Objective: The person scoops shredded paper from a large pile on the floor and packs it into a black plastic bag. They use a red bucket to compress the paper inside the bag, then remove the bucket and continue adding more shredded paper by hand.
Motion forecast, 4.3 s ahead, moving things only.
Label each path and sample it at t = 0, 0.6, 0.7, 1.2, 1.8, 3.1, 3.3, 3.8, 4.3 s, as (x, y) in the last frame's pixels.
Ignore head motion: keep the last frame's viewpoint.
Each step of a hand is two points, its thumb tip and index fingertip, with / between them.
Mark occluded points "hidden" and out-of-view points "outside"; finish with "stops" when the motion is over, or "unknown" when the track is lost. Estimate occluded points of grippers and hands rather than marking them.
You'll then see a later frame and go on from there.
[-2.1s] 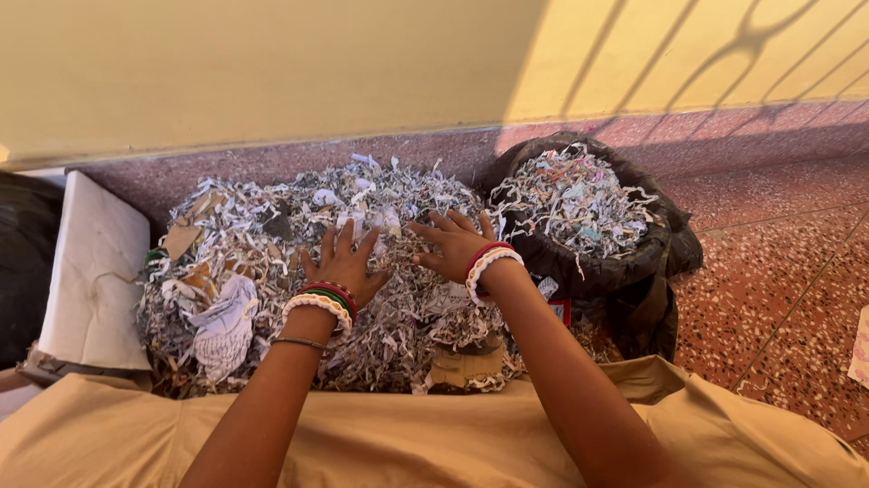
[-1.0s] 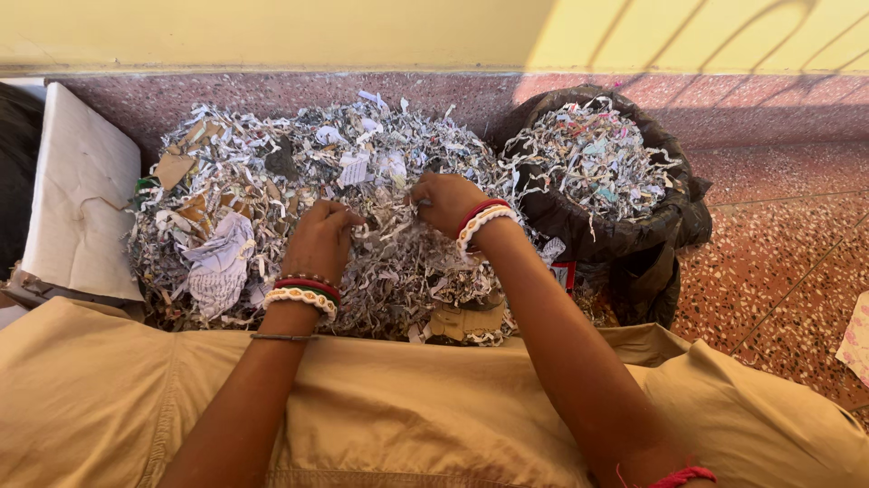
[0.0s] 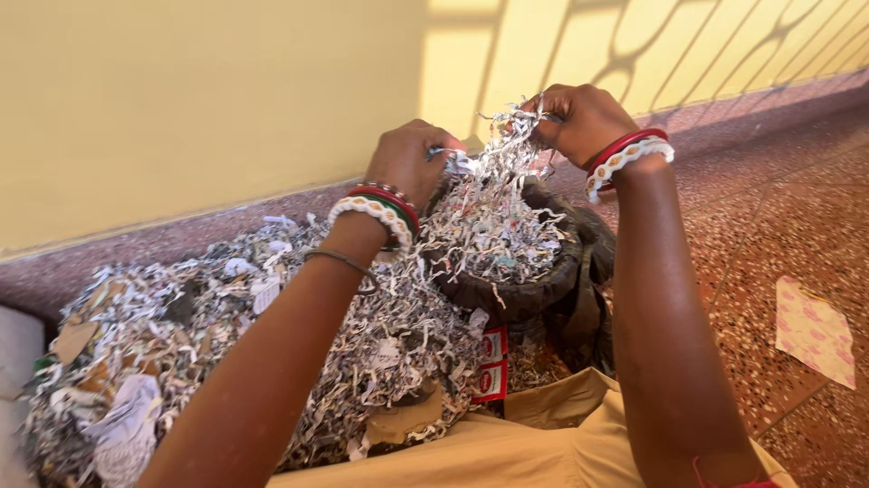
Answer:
handful of shredded paper: (497, 160) (487, 211) (470, 216) (490, 209) hidden hidden hidden hidden hidden
left hand: (449, 150)/(457, 147) (450, 210)/(469, 191) (443, 221)/(445, 183) (441, 269)/(433, 257) (411, 244)/(411, 238) (445, 235)/(430, 201) (448, 233)/(432, 199) (433, 244)/(417, 201) (430, 242)/(425, 194)
right hand: (536, 126)/(534, 117) (510, 189)/(496, 172) (480, 197)/(470, 178) (465, 258)/(450, 234) (425, 247)/(421, 219) (460, 255)/(445, 227) (457, 257)/(442, 229) (481, 186)/(496, 170) (474, 210)/(500, 201)

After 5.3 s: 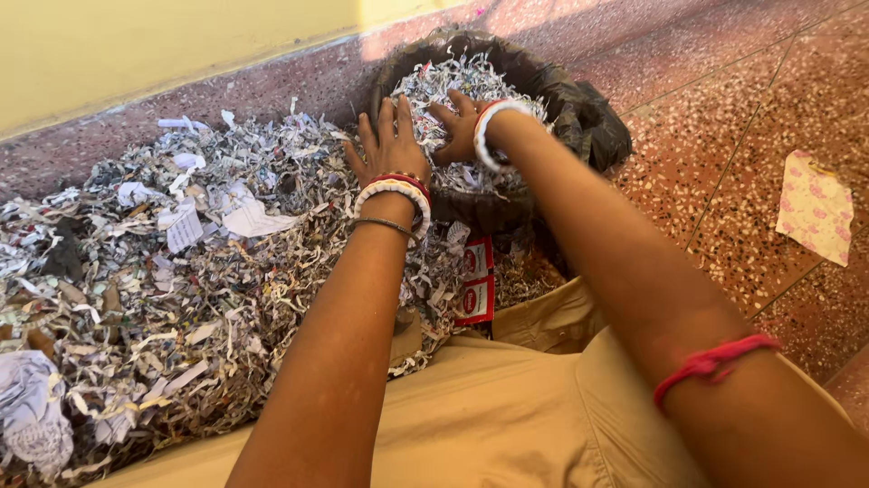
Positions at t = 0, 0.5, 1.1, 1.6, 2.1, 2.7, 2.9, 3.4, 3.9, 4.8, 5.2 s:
handful of shredded paper: hidden hidden hidden hidden hidden hidden hidden hidden (259, 285) (250, 243) (301, 138)
left hand: (406, 155)/(401, 97) (405, 149)/(386, 86) (410, 151)/(385, 95) (409, 165)/(395, 99) (408, 157)/(398, 98) (416, 160)/(415, 119) (414, 149)/(403, 104) (297, 229)/(266, 165) (242, 311)/(229, 255) (186, 257)/(204, 241) (240, 136)/(257, 123)
right hand: (434, 163)/(429, 104) (430, 178)/(412, 129) (433, 152)/(408, 113) (430, 189)/(415, 172) (452, 164)/(425, 140) (458, 156)/(442, 139) (452, 129)/(446, 119) (305, 233)/(292, 189) (295, 279)/(255, 255) (266, 210)/(253, 220) (331, 84)/(304, 86)

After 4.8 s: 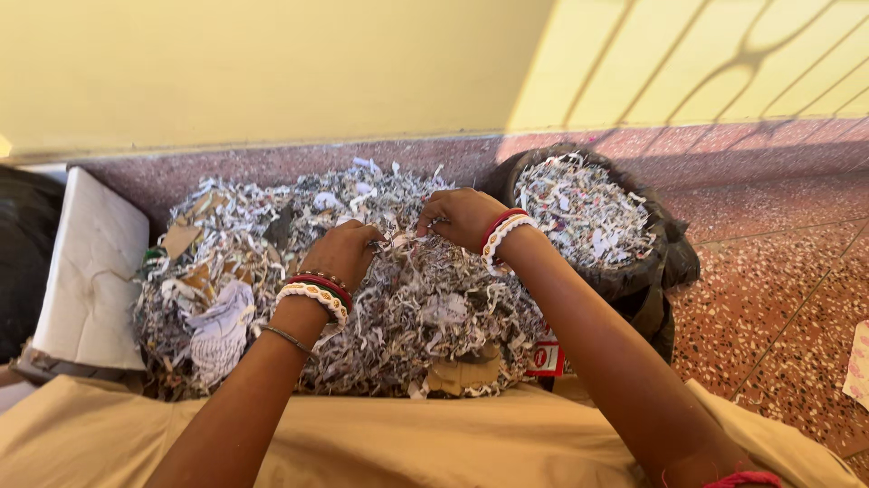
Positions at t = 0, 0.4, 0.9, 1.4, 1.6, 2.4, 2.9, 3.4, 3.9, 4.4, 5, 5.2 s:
handful of shredded paper: (405, 252) (473, 190) (637, 149) (570, 200) (570, 200) (570, 200) hidden hidden hidden hidden hidden hidden
handful of shredded paper: hidden hidden hidden hidden hidden hidden (410, 264) (414, 250) (493, 177) (638, 154) (566, 196) (566, 196)
left hand: (366, 249)/(378, 242) (440, 180)/(450, 174) (611, 137)/(620, 130) (569, 189)/(583, 151) (531, 196)/(534, 143) (391, 278)/(390, 228) (379, 289)/(402, 254) (375, 243)/(385, 244) (443, 168)/(452, 169) (590, 183)/(607, 174) (540, 227)/(549, 196) (542, 224)/(540, 191)
right hand: (435, 231)/(422, 235) (519, 162)/(501, 160) (691, 140)/(682, 135) (607, 165)/(605, 145) (553, 174)/(550, 141) (429, 267)/(417, 227) (444, 267)/(418, 249) (449, 229)/(436, 233) (536, 149)/(519, 146) (667, 129)/(654, 120) (561, 247)/(550, 200) (554, 252)/(545, 207)

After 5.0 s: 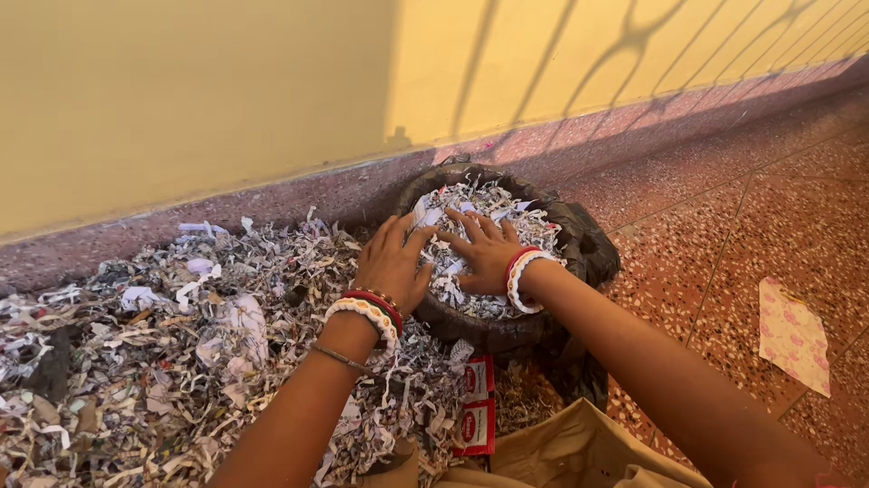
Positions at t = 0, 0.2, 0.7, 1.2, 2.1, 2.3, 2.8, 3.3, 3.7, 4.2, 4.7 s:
left hand: (428, 267)/(431, 226) (430, 262)/(421, 220) (433, 268)/(412, 227) (418, 268)/(403, 212) (401, 289)/(396, 215) (397, 300)/(394, 226) (407, 283)/(399, 222) (409, 283)/(401, 220) (410, 280)/(400, 217) (420, 277)/(392, 223) (280, 356)/(257, 297)
right hand: (459, 282)/(437, 227) (452, 289)/(433, 235) (435, 231)/(422, 198) (422, 265)/(413, 229) (462, 225)/(473, 208) (470, 225)/(475, 207) (419, 263)/(414, 222) (421, 258)/(418, 219) (422, 260)/(410, 212) (439, 262)/(417, 216) (337, 317)/(321, 269)

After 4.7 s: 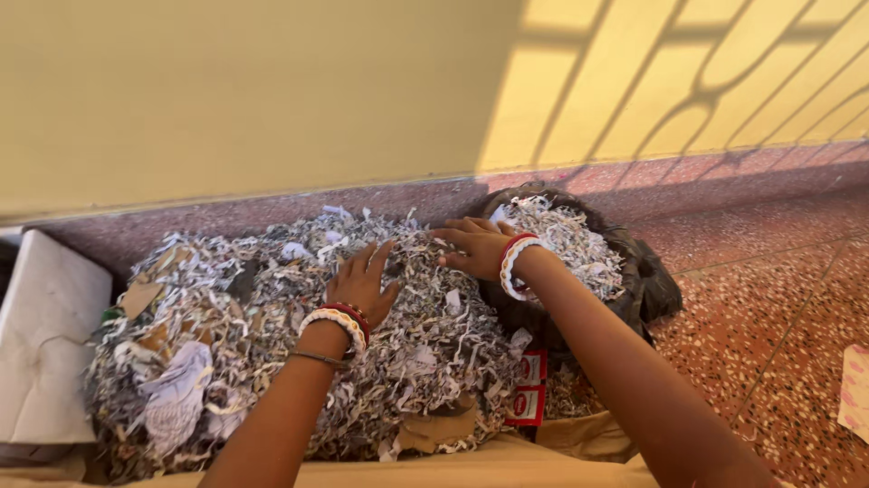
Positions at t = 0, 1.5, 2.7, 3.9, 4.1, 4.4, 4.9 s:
handful of shredded paper: hidden (468, 194) (541, 229) (541, 229) (541, 229) (541, 229) hidden
handful of shredded paper: hidden hidden hidden (375, 300) (374, 307) (374, 294) (406, 251)
left hand: (395, 287)/(386, 245) (436, 182)/(448, 177) (522, 263)/(529, 228) (361, 337)/(358, 301) (347, 344)/(353, 319) (348, 308)/(346, 304) (356, 265)/(355, 258)
right hand: (442, 263)/(433, 231) (527, 179)/(514, 176) (525, 246)/(542, 219) (417, 321)/(397, 293) (424, 315)/(396, 302) (414, 288)/(397, 281) (440, 230)/(428, 215)

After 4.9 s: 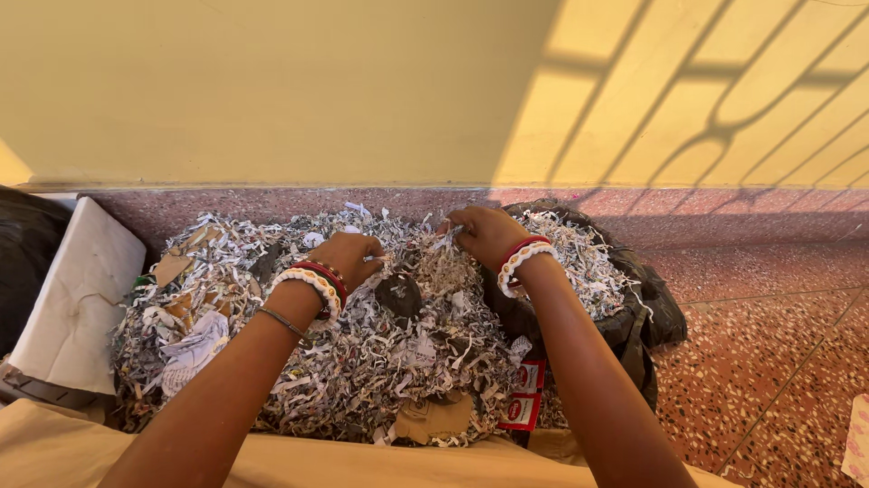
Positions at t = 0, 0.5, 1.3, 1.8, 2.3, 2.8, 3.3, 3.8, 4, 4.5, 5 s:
black plastic bag: (611, 325) (611, 325) (611, 325) (611, 325) (611, 325) (611, 325) (611, 325) (611, 325) (611, 325) (614, 325) (632, 318)
handful of shredded paper: (426, 255) (450, 228) (627, 209) (560, 239) stops
left hand: (379, 263)/(378, 257) (432, 209)/(429, 201) (603, 198)/(606, 190) (530, 265)/(539, 236) (534, 273)/(559, 240) (531, 270)/(553, 240) stops
right hand: (459, 237)/(450, 223) (489, 215)/(482, 196) (666, 195)/(658, 180) (533, 270)/(541, 237) (560, 267)/(549, 235) (657, 257)/(653, 256) (665, 250)/(669, 260) (648, 243)/(649, 232) (659, 246)/(659, 253) (669, 259)/(660, 260) (631, 236)/(619, 218)

